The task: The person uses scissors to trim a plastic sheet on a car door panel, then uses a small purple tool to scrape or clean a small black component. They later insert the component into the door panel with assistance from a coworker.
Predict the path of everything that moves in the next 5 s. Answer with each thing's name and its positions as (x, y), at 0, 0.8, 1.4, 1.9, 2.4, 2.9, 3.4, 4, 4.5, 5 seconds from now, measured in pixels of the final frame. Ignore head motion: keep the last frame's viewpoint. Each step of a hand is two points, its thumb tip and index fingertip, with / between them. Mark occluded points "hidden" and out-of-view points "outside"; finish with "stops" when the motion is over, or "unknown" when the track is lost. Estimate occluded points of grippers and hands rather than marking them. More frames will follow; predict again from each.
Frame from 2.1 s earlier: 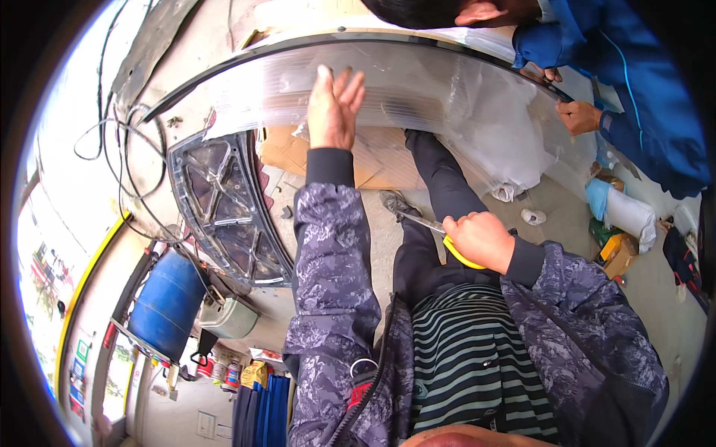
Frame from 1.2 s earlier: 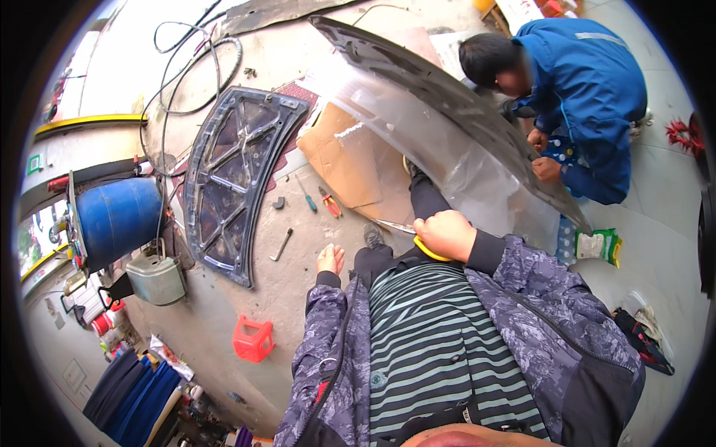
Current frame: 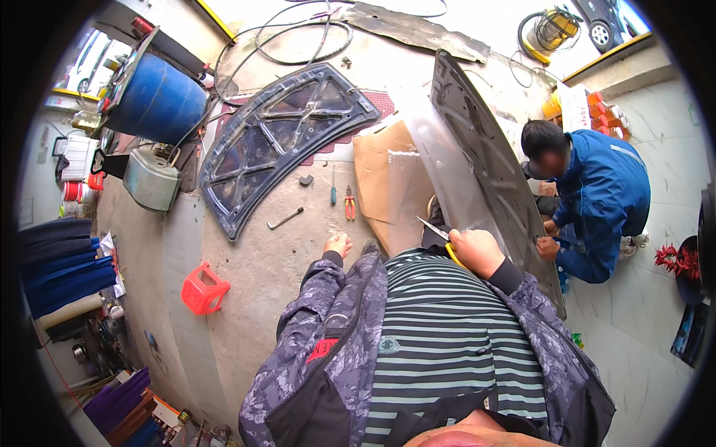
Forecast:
yellow-handled scissors: (446, 239) (464, 236) (469, 244) (471, 253) (476, 248) (489, 239) (499, 215) (477, 222) (474, 240) (480, 247)
left hand: (345, 233)/(346, 234) (345, 222)/(346, 224) (336, 231)/(337, 233) (342, 215)/(343, 217) (362, 197)/(359, 200) (423, 172)/(419, 174) (401, 182)/(397, 184) (354, 222)/(352, 225) (354, 218)/(353, 218) (379, 203)/(377, 206)
right hand: (453, 244)/(460, 244) (455, 248)/(461, 249) (451, 251)/(455, 253) (453, 257)/(455, 260) (460, 256)/(462, 260) (479, 249)/(479, 252) (482, 234)/(484, 238) (458, 242)/(463, 244) (455, 253)/(460, 256) (460, 257)/(465, 260)

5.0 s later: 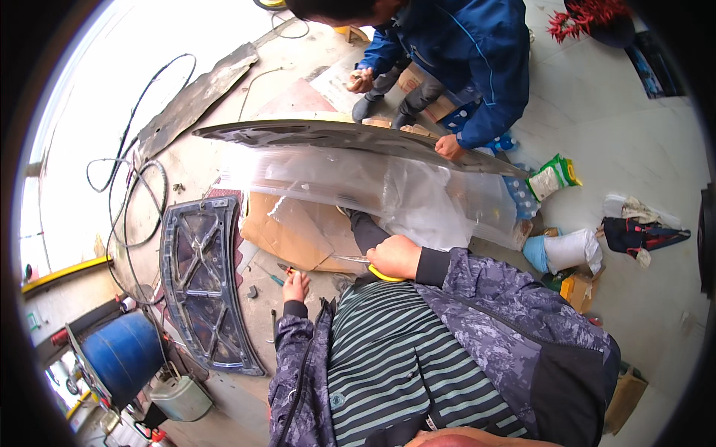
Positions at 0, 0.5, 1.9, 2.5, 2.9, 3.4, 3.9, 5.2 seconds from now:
yellow-handled scissors: (368, 264) (386, 243) (330, 250) (314, 276) (300, 274) (290, 268) stops
small black plastic component: hidden (358, 102) (254, 273) (290, 324) (305, 323) (319, 323) (296, 369) outside
left hand: (296, 271)/(300, 271) (340, 115)/(334, 110) (266, 273)/(254, 275) (297, 322)/(287, 323) (310, 322)/(306, 323) (322, 323)/(317, 322) (300, 366)/(295, 365) outside
right hand: (374, 265)/(382, 260) (393, 245)/(397, 244) (340, 246)/(344, 237) (325, 274)/(322, 266) (309, 271)/(304, 265) (298, 268)/(293, 261) (316, 285)/(316, 278) (209, 389)/(207, 383)

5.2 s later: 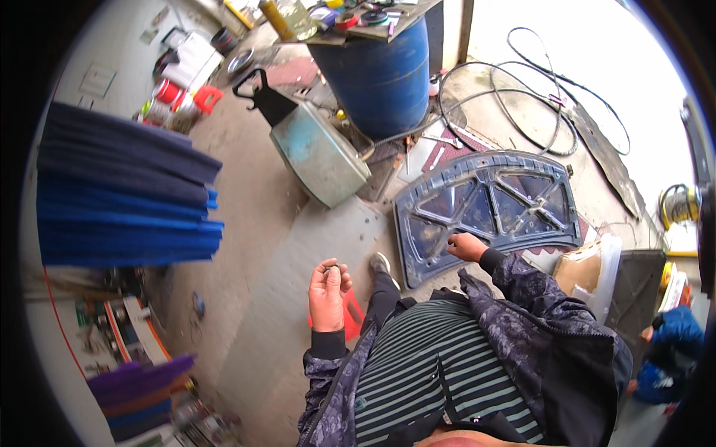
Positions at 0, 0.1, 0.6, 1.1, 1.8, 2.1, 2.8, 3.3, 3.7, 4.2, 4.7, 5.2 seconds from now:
small black plastic component: (332, 268) (313, 240) (275, 154) (337, 54) (381, 41) stops
left hand: (333, 269)/(334, 262) (312, 239)/(314, 229) (275, 155)/(279, 147) (340, 56)/(339, 53) (380, 45)/(379, 38) stops
right hand: (448, 250)/(451, 244) (438, 244)/(441, 239) (399, 143)/(403, 137) (385, 36)/(401, 35) (388, 48)/(394, 42) (390, 49)/(396, 45) (386, 53)/(391, 43) stops

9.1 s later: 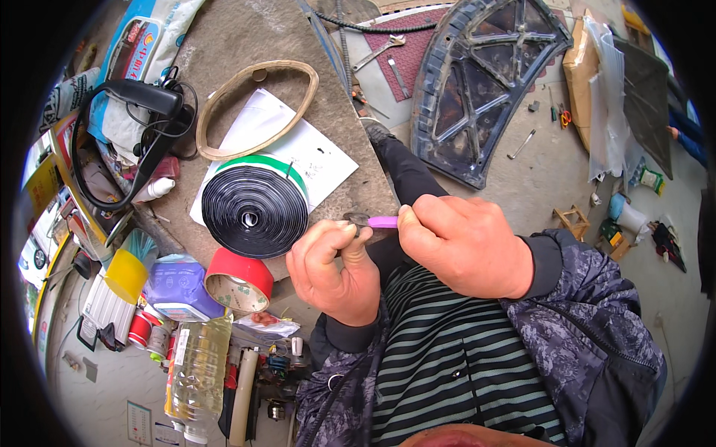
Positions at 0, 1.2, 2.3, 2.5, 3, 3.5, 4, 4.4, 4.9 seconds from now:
left hand: (370, 220)/(347, 228) (361, 217)/(341, 225) (354, 219)/(338, 224) (361, 217)/(341, 225) (359, 217)/(341, 227) (357, 220)/(338, 227) (362, 218)/(341, 228) (355, 218)/(338, 229) (357, 220)/(338, 231)

